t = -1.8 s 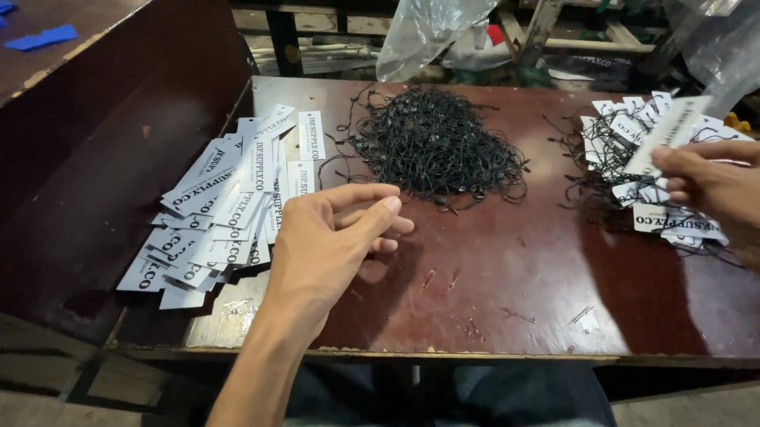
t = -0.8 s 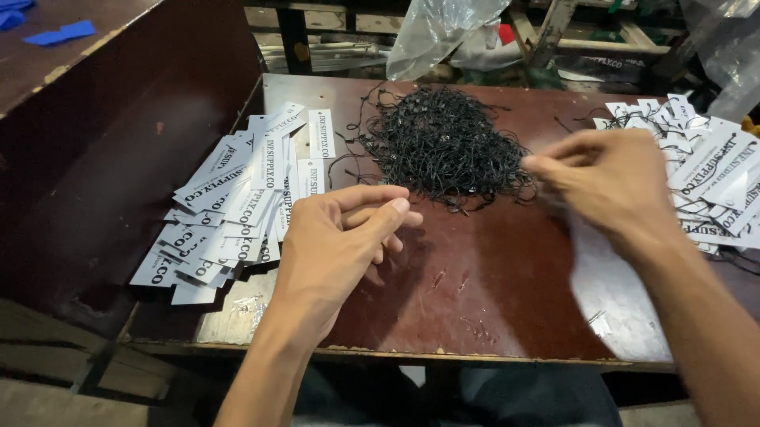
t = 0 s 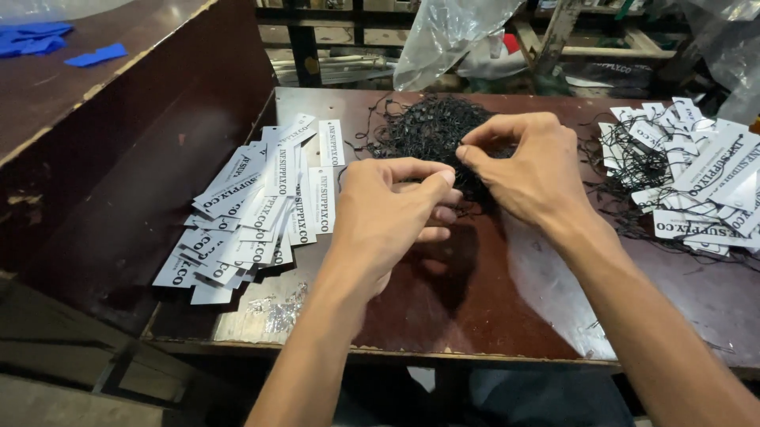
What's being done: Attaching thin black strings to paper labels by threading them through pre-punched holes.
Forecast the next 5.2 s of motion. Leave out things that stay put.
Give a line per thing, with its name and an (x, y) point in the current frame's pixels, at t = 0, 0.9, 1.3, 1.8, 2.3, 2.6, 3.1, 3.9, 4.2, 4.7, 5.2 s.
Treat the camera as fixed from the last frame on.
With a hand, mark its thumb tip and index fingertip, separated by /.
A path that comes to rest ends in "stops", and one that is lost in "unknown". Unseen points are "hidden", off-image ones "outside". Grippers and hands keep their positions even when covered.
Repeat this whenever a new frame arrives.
tangled heap of black strings: (437, 136) (437, 136) (437, 136) (437, 136) (437, 136) (437, 136) (443, 139) (446, 145) (451, 144) (448, 149) (453, 154)
left hand: (450, 174)/(461, 178) (454, 153)/(446, 144) (411, 132)/(415, 134) (439, 138)/(439, 129) (447, 154)/(448, 146) (423, 175)/(419, 171) (433, 170)/(434, 155) (421, 165)/(438, 154) (428, 147)/(437, 144) (432, 151)/(441, 133) (435, 164)/(436, 139)
right hand: (462, 147)/(462, 151) (456, 144)/(454, 139) (482, 144)/(478, 149) (447, 134)/(433, 150) (460, 119)/(451, 126) (441, 173)/(438, 177) (451, 166)/(445, 173) (455, 144)/(453, 139) (466, 156)/(462, 155) (462, 118)/(455, 123) (480, 121)/(478, 131)

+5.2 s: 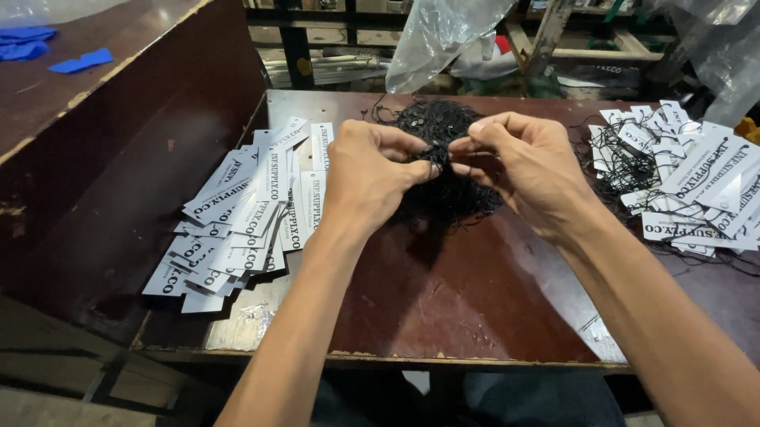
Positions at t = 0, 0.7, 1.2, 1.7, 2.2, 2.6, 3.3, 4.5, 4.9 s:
tangled heap of black strings: (444, 160) (437, 164) (438, 166) (446, 162) (465, 165) (460, 160) (435, 169) (428, 168) (425, 169)
thin black string: hidden hidden hidden hidden hidden hidden (401, 108) (379, 86) (370, 111)
left hand: (427, 170)/(427, 144) (409, 145)/(417, 135) (408, 138)/(415, 131) (373, 150)/(386, 154) (430, 155)/(442, 120) (411, 161)/(430, 162) (400, 101)/(403, 108) (375, 73)/(377, 78) (354, 107)/(371, 117)
right hand: (471, 127)/(469, 137) (453, 132)/(451, 127) (450, 158)/(450, 157) (508, 99)/(502, 100) (522, 66)/(514, 78) (547, 49)/(549, 58) (416, 135)/(416, 136) (434, 137)/(439, 119) (437, 135)/(433, 144)

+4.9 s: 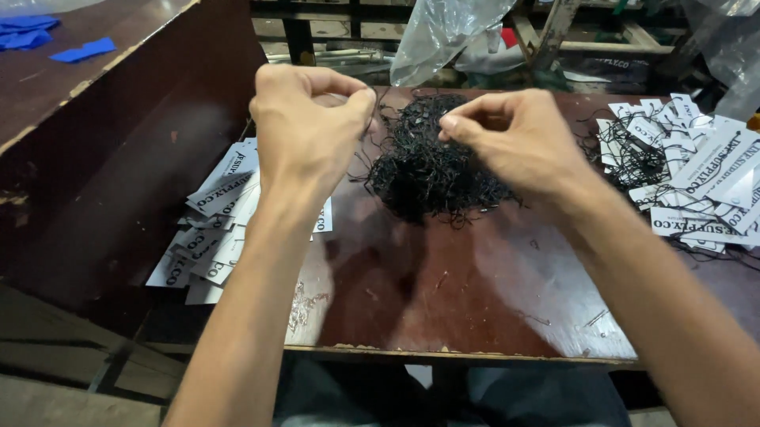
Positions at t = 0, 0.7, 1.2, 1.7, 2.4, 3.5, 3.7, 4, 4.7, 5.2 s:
white printed paper label: hidden hidden hidden hidden hidden (322, 134) (346, 138) (391, 138) (466, 166) (463, 170)
thin black string: (378, 101) (423, 185) (446, 182) (454, 186) (464, 199) (447, 213) (449, 212) (466, 211) (481, 206) (472, 202)
left hand: (361, 96)/(379, 107) (396, 211)/(411, 228) (405, 252)/(420, 260) (334, 150)/(310, 135) (296, 160)/(273, 138) (330, 142)/(323, 142) (342, 156)/(342, 134) (383, 157)/(392, 132) (504, 164)/(476, 151) (478, 163)/(473, 164)
right hand: (445, 126)/(441, 136) (438, 128)/(429, 134) (457, 93)/(450, 97) (480, 93)/(472, 94) (473, 126)/(460, 125) (457, 157)/(450, 161) (456, 160)/(457, 165) (464, 167)/(465, 170) (477, 180)/(465, 182) (468, 170)/(462, 180)

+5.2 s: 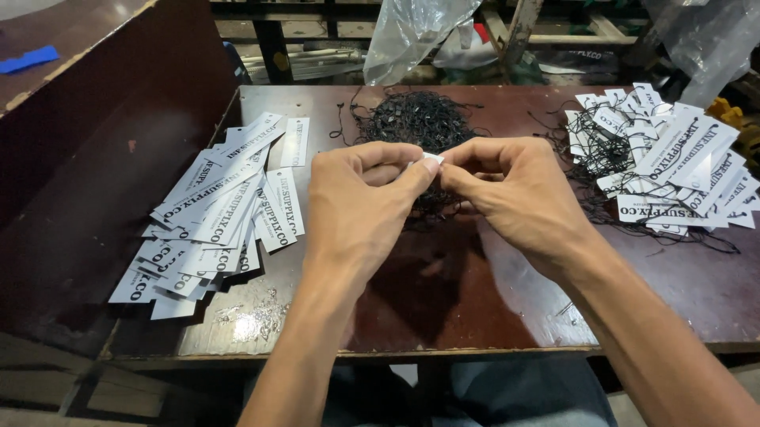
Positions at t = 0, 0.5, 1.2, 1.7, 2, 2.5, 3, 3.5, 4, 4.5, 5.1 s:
white printed paper label: (425, 168) (399, 180) (378, 216) (366, 195) (367, 186) (362, 186) (370, 154) (380, 128) (413, 104) (486, 93) (711, 140)
thin black string: (437, 199) (415, 203) (403, 199) (380, 185) (374, 188) (362, 191) (368, 154) (372, 138) (388, 141) hidden (703, 145)
left hand: (437, 161)/(434, 162) (419, 160)/(427, 158) (405, 162)/(410, 160) (371, 147)/(373, 150) (372, 143)/(372, 145) (371, 138)/(367, 141) (385, 170)/(388, 174) (399, 193)/(408, 194) (435, 221)/(443, 227) (480, 251)/(493, 253) (406, 221)/(408, 215)
right hand: (431, 168)/(426, 178) (423, 166)/(412, 171) (414, 178)/(398, 178) (416, 195)/(421, 203) (400, 216)/(401, 226) (393, 208)/(393, 227) (412, 177)/(411, 193) (430, 152)/(429, 162) (454, 127)/(453, 134) (511, 121)/(496, 131) (709, 153)/(714, 168)

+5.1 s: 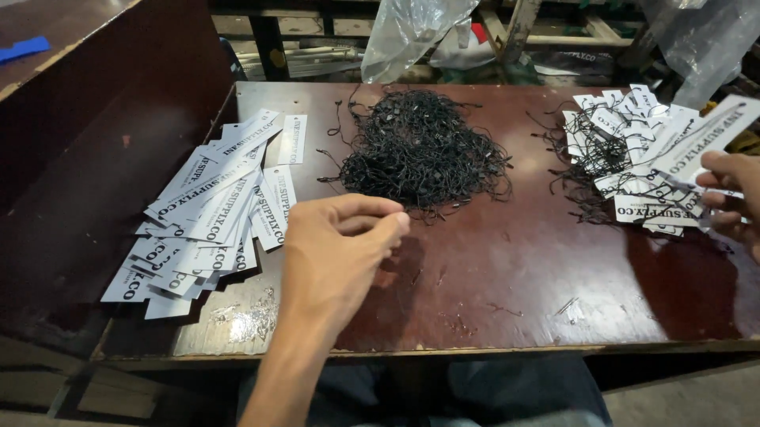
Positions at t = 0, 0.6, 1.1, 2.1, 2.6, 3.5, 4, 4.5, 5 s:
white printed paper label: (709, 140) (683, 153) stops
tangled heap of black strings: (420, 149) (420, 149) (406, 139) (399, 134) (399, 136) (401, 131) (414, 142) (410, 132) (410, 132)
thin black string: (701, 145) (678, 146) stops
thin black string: hidden hidden hidden (390, 167) (360, 160) (331, 179) (293, 196) (304, 190) (346, 194)
left hand: (407, 218)/(409, 213) (371, 196)/(381, 199) (375, 193)/(377, 181) (386, 132)/(408, 170) (353, 133)/(365, 151) (321, 140)/(333, 167) (283, 156)/(292, 170) (301, 150)/(312, 162) (340, 151)/(350, 153)
right hand: (703, 154)/(708, 169) (576, 155)/(581, 165) (414, 164)/(413, 166) (406, 168)/(401, 177) (398, 186)/(395, 169) (378, 174)/(371, 172) (463, 132)/(460, 127) (414, 177)/(409, 167) (353, 155)/(358, 176)

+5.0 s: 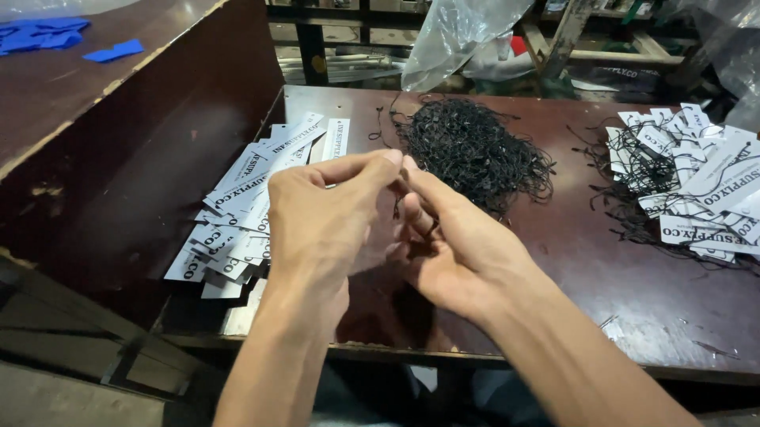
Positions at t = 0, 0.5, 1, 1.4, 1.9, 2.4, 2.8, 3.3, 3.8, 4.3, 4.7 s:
white printed paper label: hidden hidden hidden hidden hidden hidden hidden (304, 153) (406, 171) (426, 176) (431, 186)
thin black string: (398, 196) (420, 184) (424, 210) (427, 230) (436, 238) (444, 238) (444, 239) (443, 239) (445, 217) (443, 212) (438, 209)
left hand: (399, 155)/(407, 158) (387, 182)/(397, 185) (307, 160)/(312, 166) (294, 170)/(276, 147) (280, 147)/(274, 186) (304, 165)/(291, 150) (292, 165)/(280, 180) (287, 164)/(299, 147) (403, 175)/(419, 174) (442, 177)/(436, 170) (427, 179)/(439, 181)
right hand: (404, 160)/(408, 180) (464, 140)/(453, 144) (469, 136)/(455, 148) (448, 164)/(440, 165) (447, 177)/(443, 171) (447, 184)/(442, 176) (443, 187)/(441, 181) (439, 188)/(432, 185) (430, 177)/(428, 188) (433, 181)/(424, 194) (430, 183)/(423, 194)

